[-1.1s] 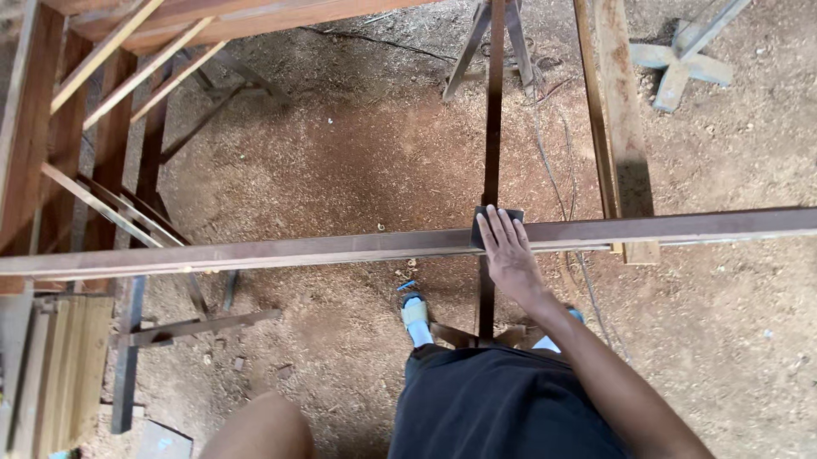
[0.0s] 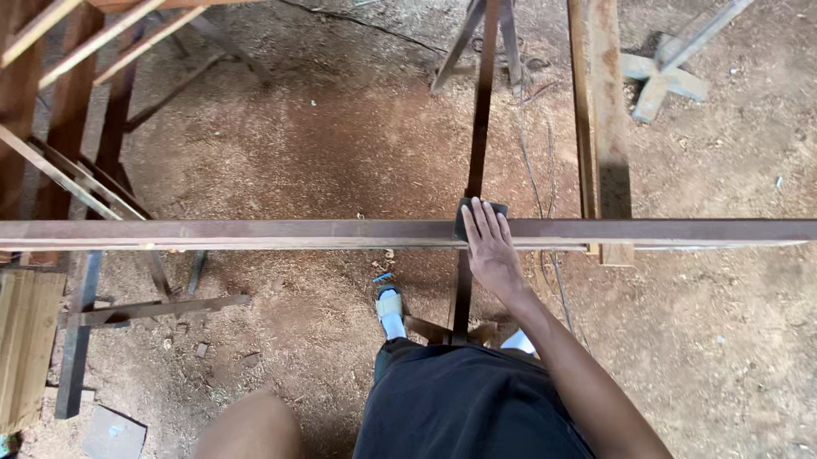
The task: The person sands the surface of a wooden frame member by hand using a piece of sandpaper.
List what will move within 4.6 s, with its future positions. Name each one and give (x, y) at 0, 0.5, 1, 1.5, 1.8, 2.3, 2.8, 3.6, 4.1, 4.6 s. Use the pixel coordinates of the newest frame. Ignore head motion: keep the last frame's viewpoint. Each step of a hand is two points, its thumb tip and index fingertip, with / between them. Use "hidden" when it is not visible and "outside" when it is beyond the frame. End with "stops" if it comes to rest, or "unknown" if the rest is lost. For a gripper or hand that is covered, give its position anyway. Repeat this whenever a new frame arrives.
dark sandpaper piece: (481, 221) (484, 203) (512, 220) (491, 229) (537, 225) (599, 231) (592, 229) (546, 220) (576, 221) (425, 223)
left hand: (206, 448)/(168, 414) (221, 412)/(190, 381) (336, 198)/(323, 173) (398, 246)/(382, 220) (396, 245)/(380, 219) (395, 249)/(379, 223) (398, 248)/(380, 222) (395, 246)/(377, 220) (390, 244)/(371, 218) (382, 245)/(363, 219)
right hand: (473, 240)/(467, 205) (473, 225)/(466, 192) (505, 231)/(490, 207) (488, 245)/(480, 236) (532, 233)/(527, 208) (574, 242)/(572, 210) (578, 242)/(571, 212) (536, 233)/(524, 207) (565, 238)/(558, 208) (435, 233)/(411, 216)

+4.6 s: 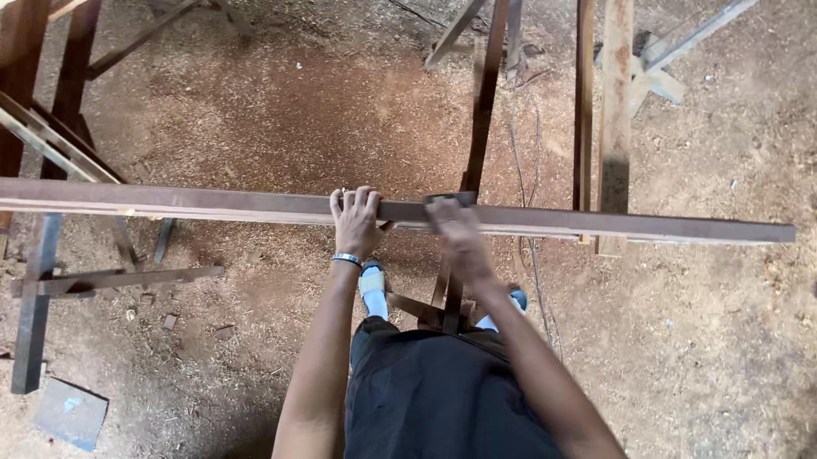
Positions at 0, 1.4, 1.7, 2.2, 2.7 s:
dark sandpaper piece: (451, 209) (608, 236) (448, 222) (514, 228) (494, 221)
left hand: (395, 227)/(378, 197) (403, 228)/(387, 200) (404, 229)/(386, 202) (435, 251)/(427, 202) (433, 248)/(431, 203)
right hand: (460, 220)/(438, 200) (588, 242)/(588, 213) (450, 232)/(442, 213) (502, 244)/(498, 218) (488, 234)/(479, 212)

